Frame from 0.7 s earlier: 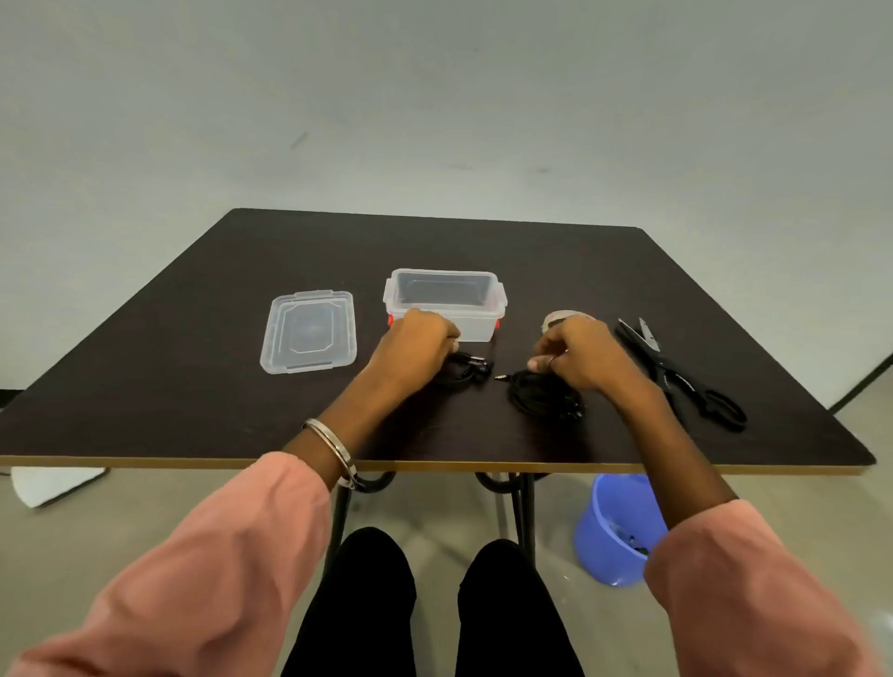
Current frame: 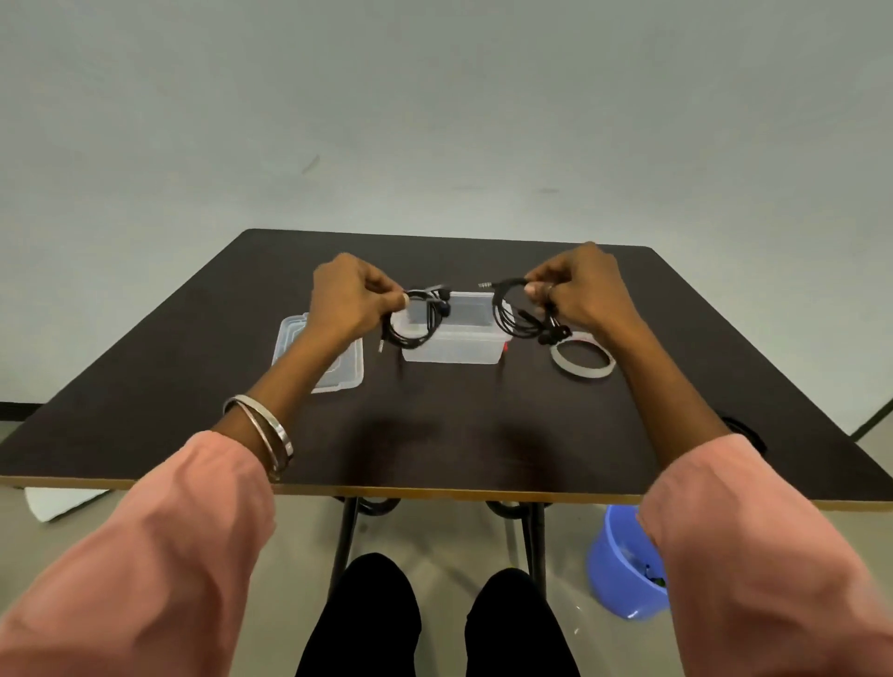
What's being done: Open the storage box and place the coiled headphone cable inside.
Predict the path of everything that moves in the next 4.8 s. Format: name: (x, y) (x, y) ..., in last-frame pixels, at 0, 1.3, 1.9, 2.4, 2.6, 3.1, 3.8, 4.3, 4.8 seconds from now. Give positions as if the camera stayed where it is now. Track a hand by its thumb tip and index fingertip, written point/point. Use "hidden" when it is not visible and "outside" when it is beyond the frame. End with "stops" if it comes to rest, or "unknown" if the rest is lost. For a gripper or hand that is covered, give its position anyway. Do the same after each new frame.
coiled black cable: (416, 317) (452, 298) (459, 325) (459, 325) (459, 325) hidden hidden hidden hidden
coiled black cable: (526, 310) (454, 330) hidden hidden hidden hidden hidden hidden hidden
clear plastic lid: (324, 357) (324, 357) (324, 357) (318, 349) (320, 350) (366, 239) (456, 303) (455, 313) (454, 312)
left hand: (404, 296)/(400, 292) (440, 278)/(437, 281) (436, 274)/(430, 277) (299, 358)/(267, 368) (285, 368)/(270, 367) (292, 232)/(328, 280) (417, 288)/(405, 290) (412, 299)/(402, 315) (410, 301)/(390, 313)
right hand: (533, 288)/(530, 285) (500, 265)/(494, 266) (521, 287)/(518, 291) (352, 360)/(370, 362) (333, 368)/(355, 363) (442, 253)/(434, 231) (514, 298)/(519, 294) (506, 303)/(508, 303) (503, 306)/(515, 324)

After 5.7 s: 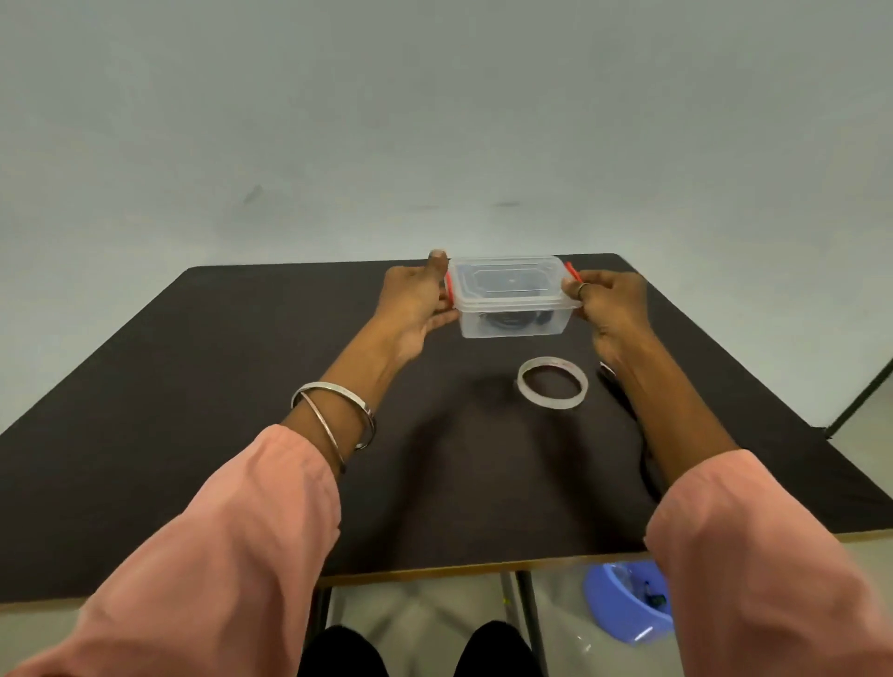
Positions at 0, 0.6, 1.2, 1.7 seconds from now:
clear plastic lid: (511, 281) (617, 296) (626, 298) (626, 298)
clear storage box with red latches: (513, 307) (619, 317) stops
roll of tape: (551, 382) (551, 382) (556, 381) (639, 391)
black-handled scissors: (639, 436) (639, 436) (663, 428) (738, 413)
left hand: (441, 252)/(457, 278) (563, 261)/(563, 290) (563, 414)/(531, 339) (652, 409)/(593, 345)
right hand: (561, 283)/(564, 279) (671, 305)/(673, 297) (606, 406)/(653, 411) (683, 378)/(706, 385)

